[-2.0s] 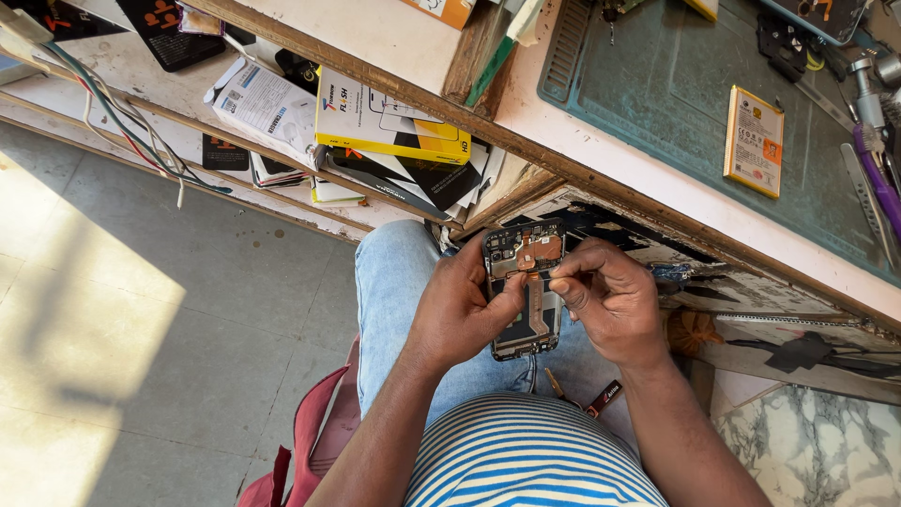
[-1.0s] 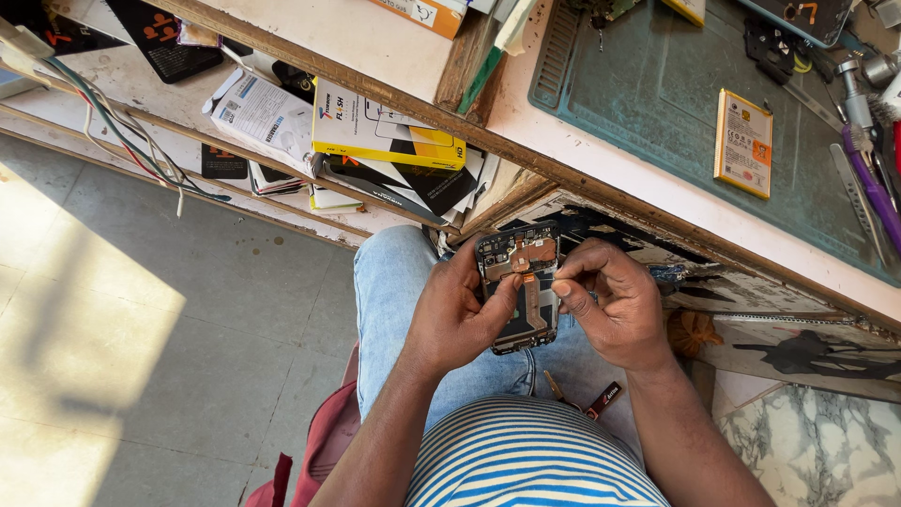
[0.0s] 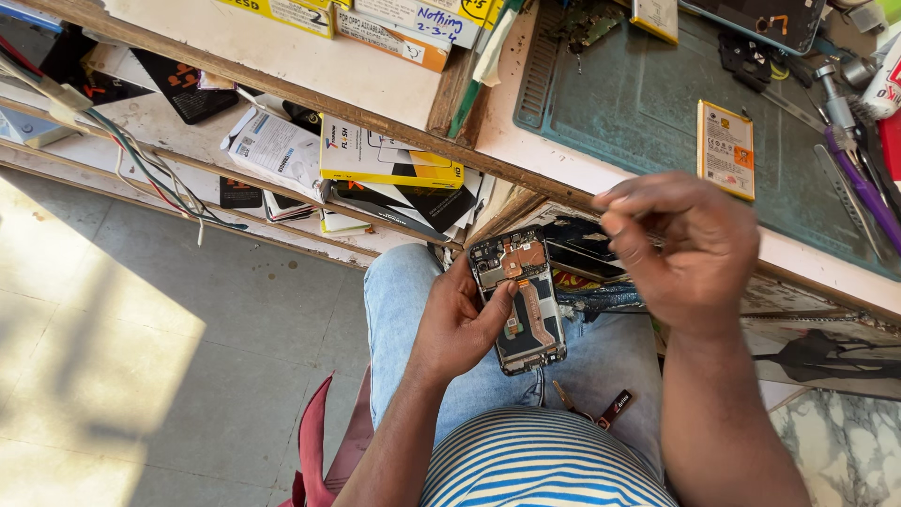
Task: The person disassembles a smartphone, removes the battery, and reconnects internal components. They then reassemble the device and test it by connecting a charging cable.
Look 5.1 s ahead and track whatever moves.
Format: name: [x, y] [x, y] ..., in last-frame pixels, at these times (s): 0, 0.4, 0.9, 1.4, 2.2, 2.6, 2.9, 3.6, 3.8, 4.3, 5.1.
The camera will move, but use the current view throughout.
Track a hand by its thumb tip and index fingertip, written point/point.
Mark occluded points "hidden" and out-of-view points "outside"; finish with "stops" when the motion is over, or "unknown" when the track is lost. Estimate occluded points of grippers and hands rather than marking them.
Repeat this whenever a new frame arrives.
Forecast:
opened black smartphone: [518, 300] [515, 304] [515, 308] [516, 306] [515, 296] [516, 299] [518, 295] [523, 294] [516, 294] [509, 286] [527, 284]
left hand: [512, 284]/[510, 258] [507, 283]/[504, 257] [509, 284]/[507, 255] [510, 284]/[508, 259] [506, 275]/[502, 241] [506, 284]/[504, 246] [513, 285]/[509, 248] [520, 288]/[518, 268] [514, 282]/[512, 256] [484, 264]/[490, 243] [503, 273]/[505, 256]
right hand: [607, 216]/[619, 210] [543, 283]/[548, 271] [539, 283]/[544, 272] [595, 178]/[605, 180] [560, 256]/[568, 229] [519, 292]/[527, 238] [529, 285]/[527, 250] [529, 281]/[535, 260] [525, 279]/[524, 254] [529, 289]/[516, 253] [571, 287]/[569, 235]

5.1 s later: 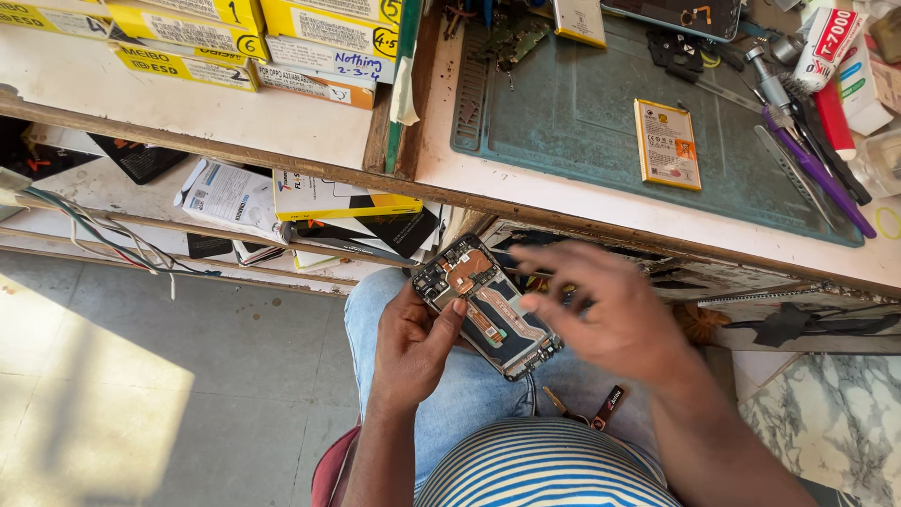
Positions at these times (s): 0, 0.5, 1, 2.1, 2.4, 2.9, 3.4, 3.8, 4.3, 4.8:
opened black smartphone: [487, 306] [482, 296] [480, 298] [467, 291] [467, 291] [473, 292] [490, 313] [491, 317] [496, 317] [499, 317]
yellow-edged phone battery: [667, 144] [668, 138] [618, 216] [482, 310] [484, 311] [487, 309] [503, 334] [503, 336] stops
left hand: [462, 299]/[464, 280] [453, 290]/[456, 273] [447, 293]/[450, 274] [438, 287]/[445, 270] [440, 289]/[446, 271] [446, 291]/[453, 272] [475, 315]/[474, 292] [481, 317]/[480, 298] [483, 320]/[481, 303] [487, 321]/[485, 304]
right hand: [529, 305]/[521, 253] [635, 157]/[704, 106] [632, 226]/[639, 211] [507, 316]/[506, 271] [510, 311]/[506, 271] [513, 304]/[506, 274] [499, 304]/[503, 270] [505, 304]/[500, 284] [510, 303]/[505, 285] [509, 304]/[507, 295]

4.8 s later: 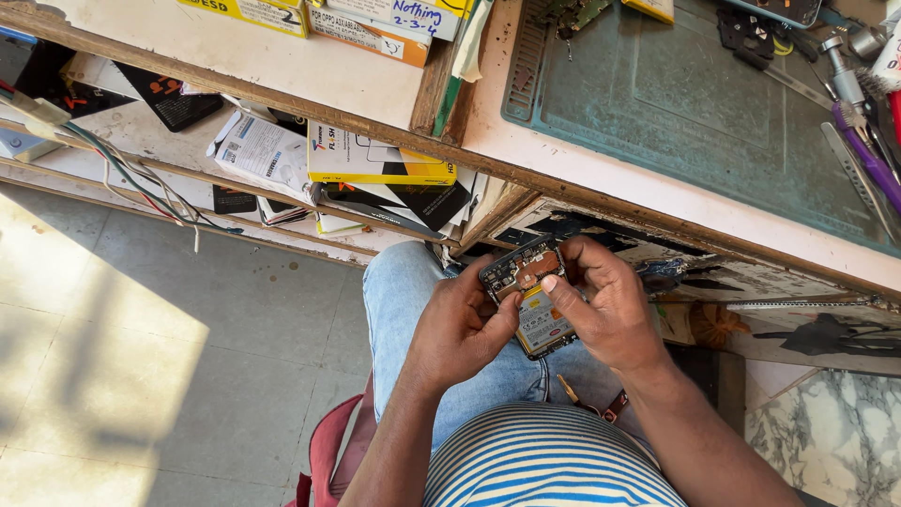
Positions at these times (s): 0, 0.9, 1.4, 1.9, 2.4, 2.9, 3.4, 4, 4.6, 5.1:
opened black smartphone: [531, 296] [478, 317] [465, 332] [473, 323] [471, 333] [457, 304] [299, 266] outside [11, 296] [74, 271]
yellow-edged phone battery: [542, 317] [499, 334] [485, 347] [493, 341] [491, 351] [479, 319] [329, 278] outside [41, 282] [102, 265]
light blue charging cable: [144, 179] [144, 179] [144, 179] [144, 179] [144, 179] [144, 179] [144, 179] [127, 184] [280, 288] [282, 248]
left hand: [520, 298]/[517, 281] [438, 361]/[495, 242] [425, 362]/[455, 297] [435, 359]/[470, 284] [441, 366]/[466, 308] [432, 369]/[475, 248] [360, 305]/[347, 262] outside [50, 269]/[48, 250] [113, 259]/[110, 232]
right hand: [543, 283]/[541, 274] [522, 314]/[493, 321] [502, 326]/[478, 320] [509, 314]/[483, 315] [508, 323]/[488, 334] [498, 296]/[473, 299] [359, 280]/[372, 264] [115, 190]/[147, 170] [293, 312]/[307, 317] [300, 259]/[295, 239]

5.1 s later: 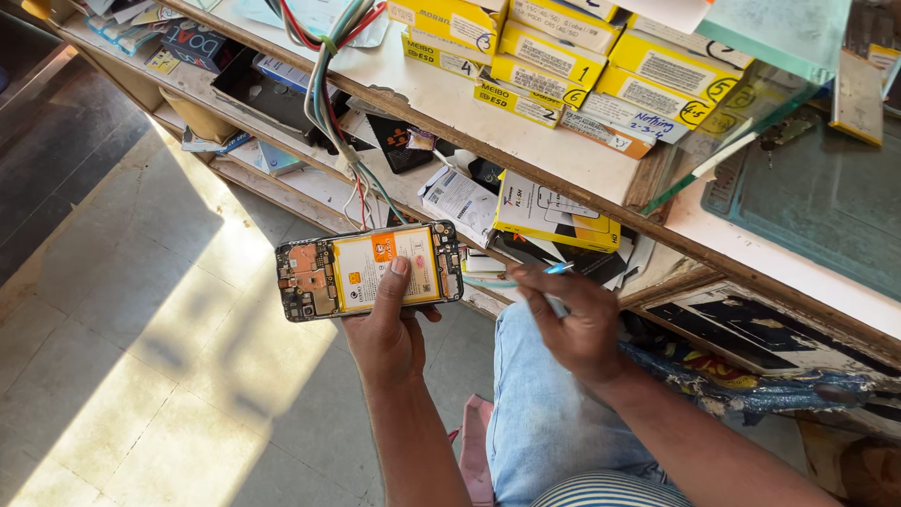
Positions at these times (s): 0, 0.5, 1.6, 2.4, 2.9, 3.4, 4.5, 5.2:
opened black smartphone: [369, 270] [412, 269] [422, 271] [427, 270] [436, 272] [450, 272] [457, 294] [466, 298]
yellow-edged phone battery: [386, 269] [420, 269] [437, 272] [445, 274] [454, 277] [466, 277] [481, 300] [494, 305]
light blue charging cable: [524, 279] [531, 266] [540, 279] [539, 290] [555, 292] [564, 289] [561, 322] [562, 329]
left hand: [399, 266]/[390, 246] [429, 264]/[428, 245] [455, 269]/[444, 252] [472, 278]/[462, 261] [484, 279]/[472, 263] [489, 273]/[471, 243] [437, 324]/[448, 246] [452, 344]/[463, 259]
right hand: [521, 291]/[523, 274] [545, 297]/[545, 270] [548, 298]/[547, 281] [545, 308]/[548, 291] [543, 313]/[546, 273] [520, 338]/[535, 247] [525, 363]/[524, 294] [537, 365]/[527, 302]

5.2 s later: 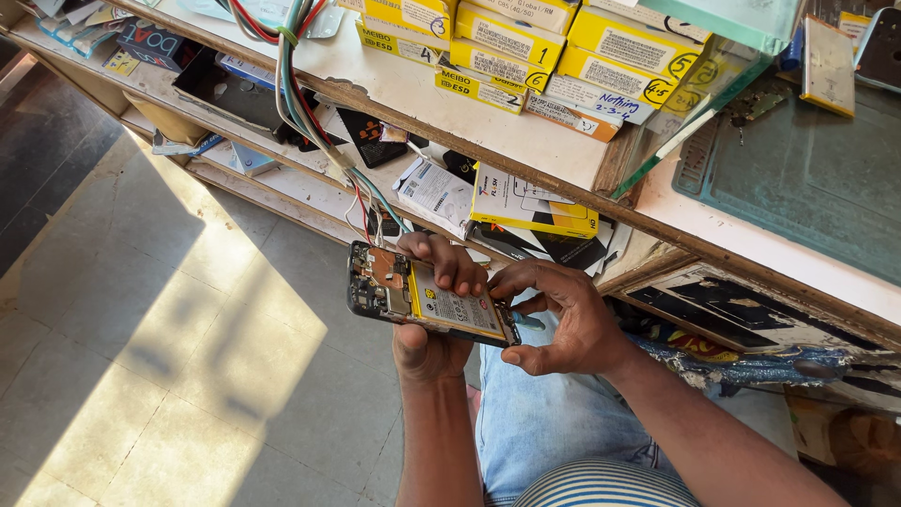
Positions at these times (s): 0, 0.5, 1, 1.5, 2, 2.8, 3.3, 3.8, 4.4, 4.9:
opened black smartphone: [429, 294] [435, 301] [442, 296] [450, 281] [445, 270] [464, 256] stops
light blue charging cable: [529, 323] [533, 321] [536, 318] [514, 323] [516, 325] stops
left hand: [407, 345]/[424, 254] [424, 354]/[418, 283] [437, 330]/[424, 278] [436, 264]/[426, 256] [447, 246]/[433, 236] [514, 264]/[456, 225] [499, 256]/[452, 222] [431, 258]/[438, 218] stops
right hand: [506, 360]/[497, 294] [513, 360]/[496, 295] [521, 348]/[498, 292] [520, 314]/[489, 295] [523, 304]/[488, 301] [538, 303]/[507, 262] [539, 301]/[504, 267] [540, 297]/[494, 284] stops

